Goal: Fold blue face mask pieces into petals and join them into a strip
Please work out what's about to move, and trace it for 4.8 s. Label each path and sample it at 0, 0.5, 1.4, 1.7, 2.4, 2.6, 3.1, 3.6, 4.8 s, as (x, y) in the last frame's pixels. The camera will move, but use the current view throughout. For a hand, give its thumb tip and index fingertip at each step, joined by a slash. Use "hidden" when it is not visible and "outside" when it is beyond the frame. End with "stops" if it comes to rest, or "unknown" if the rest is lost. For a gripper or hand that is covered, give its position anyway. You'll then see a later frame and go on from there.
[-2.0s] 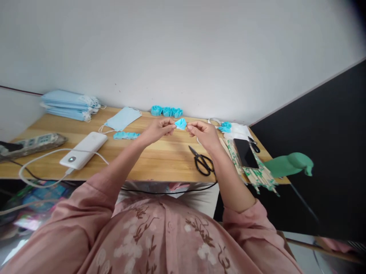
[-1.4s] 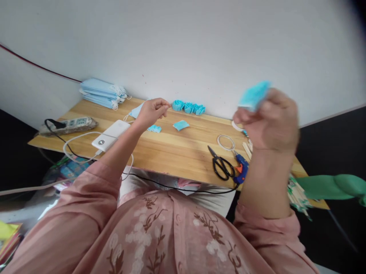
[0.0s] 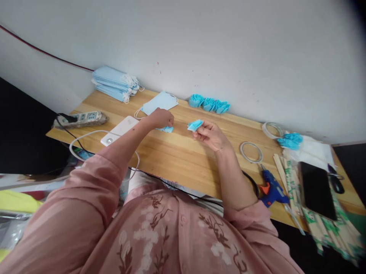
folded blue petal: (195, 126) (186, 124) (184, 127) stops
strip of blue petals: (165, 129) (161, 128) (162, 122) (161, 122) (161, 123) (160, 123) (161, 123) (161, 123) (166, 124)
left hand: (169, 125)/(170, 126) (170, 122)/(170, 123) (177, 120)/(180, 120) (177, 121)/(180, 120) (178, 122)/(181, 121) (178, 121)/(181, 121) (176, 121)/(181, 120) (176, 121)/(180, 120) (179, 124)/(184, 120)
right hand: (198, 130)/(197, 130) (191, 128)/(192, 129) (186, 129)/(188, 132) stops

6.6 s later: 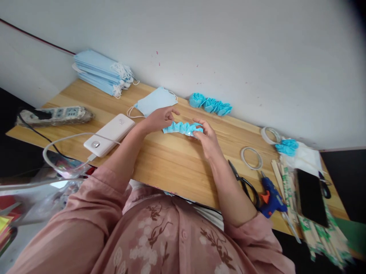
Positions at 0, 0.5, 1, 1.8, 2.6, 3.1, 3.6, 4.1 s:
folded blue petal: (190, 130) (187, 133) (183, 131) hidden (179, 127) (179, 127) (179, 127) hidden
strip of blue petals: (179, 128) (175, 129) (172, 130) (157, 119) (168, 124) stops
light blue face mask: (156, 101) (156, 101) (156, 101) (156, 101) (162, 97) (183, 38) (253, 122) (257, 143)
left hand: (170, 123)/(178, 116) (162, 121)/(171, 116) (163, 101)/(173, 98) (183, 221)/(193, 216) (166, 105)/(159, 104) (174, 52)/(168, 45) (240, 129)/(249, 127) (183, 109)/(190, 104)
right hand: (193, 132)/(193, 120) (202, 122)/(202, 116) (189, 133)/(183, 124) (162, 124)/(161, 110) (223, 129)/(223, 114) (273, 141)/(264, 127) (269, 124)/(282, 110) (223, 127)/(220, 118)

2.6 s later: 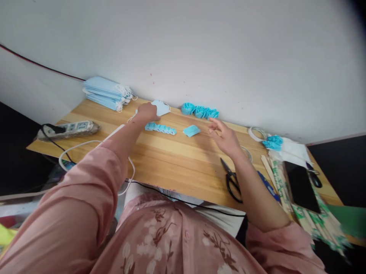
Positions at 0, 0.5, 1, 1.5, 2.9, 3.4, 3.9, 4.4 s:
strip of blue petals: (160, 129) (160, 129) (160, 129) (160, 129) (153, 130) (153, 131) (150, 131) (148, 124)
light blue face mask: (157, 109) (169, 66) (235, 123) (243, 140) (236, 139) stops
left hand: (161, 115)/(155, 114) (164, 75)/(158, 70) (222, 129)/(229, 126) (175, 117)/(180, 112) (199, 141)/(206, 141) (200, 143)/(208, 144) (203, 146)/(211, 146) (201, 143)/(210, 144)
right hand: (210, 130)/(208, 118) (246, 135)/(240, 125) (247, 123)/(257, 111) (211, 129)/(208, 122) (178, 135)/(178, 129) (184, 132)/(184, 122) (160, 133)/(157, 128) (151, 127)/(150, 117)

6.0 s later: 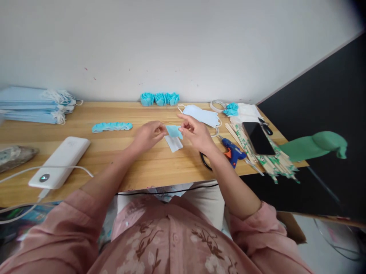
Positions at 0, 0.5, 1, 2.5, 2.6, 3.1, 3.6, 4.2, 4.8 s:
square blue mask piece: (174, 132) (183, 122) (164, 121) (164, 122) (164, 122) (162, 123) (164, 124) (160, 121) (161, 124)
left hand: (166, 133)/(165, 133) (168, 132)/(168, 141) (162, 121)/(169, 130) (162, 120)/(169, 129) (159, 117)/(169, 126) (166, 126)/(167, 129) (165, 127)/(165, 127) (162, 123)/(164, 126) (162, 123)/(162, 127)
right hand: (180, 130)/(176, 116) (189, 118)/(191, 102) (167, 136)/(158, 123) (174, 125)/(174, 126) (174, 124)/(174, 126) (172, 122)/(173, 125) (169, 127)/(169, 115) (169, 118)/(167, 117) (164, 117)/(167, 125)

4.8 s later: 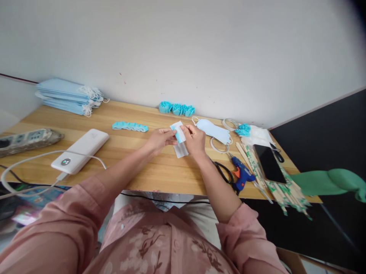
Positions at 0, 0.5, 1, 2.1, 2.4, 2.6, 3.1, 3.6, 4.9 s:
square blue mask piece: (178, 132) (180, 134) (173, 123) (175, 122) (177, 127) (175, 123) (173, 123) (170, 122) (171, 128)
left hand: (179, 131)/(177, 135) (181, 135)/(180, 137) (174, 125)/(172, 127) (173, 125)/(173, 126) (176, 129)/(177, 130) (173, 125)/(174, 126) (172, 125)/(172, 124) (170, 123)/(170, 118) (172, 125)/(173, 122)
right hand: (182, 126)/(182, 134) (177, 131)/(177, 128) (192, 121)/(183, 124) (180, 129)/(182, 132) (183, 126)/(183, 124) (190, 124)/(189, 121) (180, 132)/(184, 126) (180, 132)/(182, 127) (180, 133)/(177, 130)

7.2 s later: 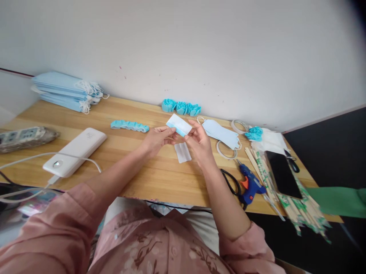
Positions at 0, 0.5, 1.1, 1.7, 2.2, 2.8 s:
square blue mask piece: (179, 125) (179, 128) (181, 140) (175, 129) (175, 132) (175, 146)
thin white tape roll: (226, 150) (226, 150) (226, 150) (226, 150) (227, 151) (255, 129)
left hand: (178, 129)/(176, 136) (176, 127)/(172, 135) (184, 142)/(181, 145) (173, 128)/(174, 129) (175, 135)/(176, 129) (175, 145)/(179, 133)
right hand: (184, 135)/(188, 122) (178, 139)/(183, 122) (184, 133)/(185, 122) (236, 147)/(236, 135) (236, 167)/(229, 161) (264, 133)/(266, 137)

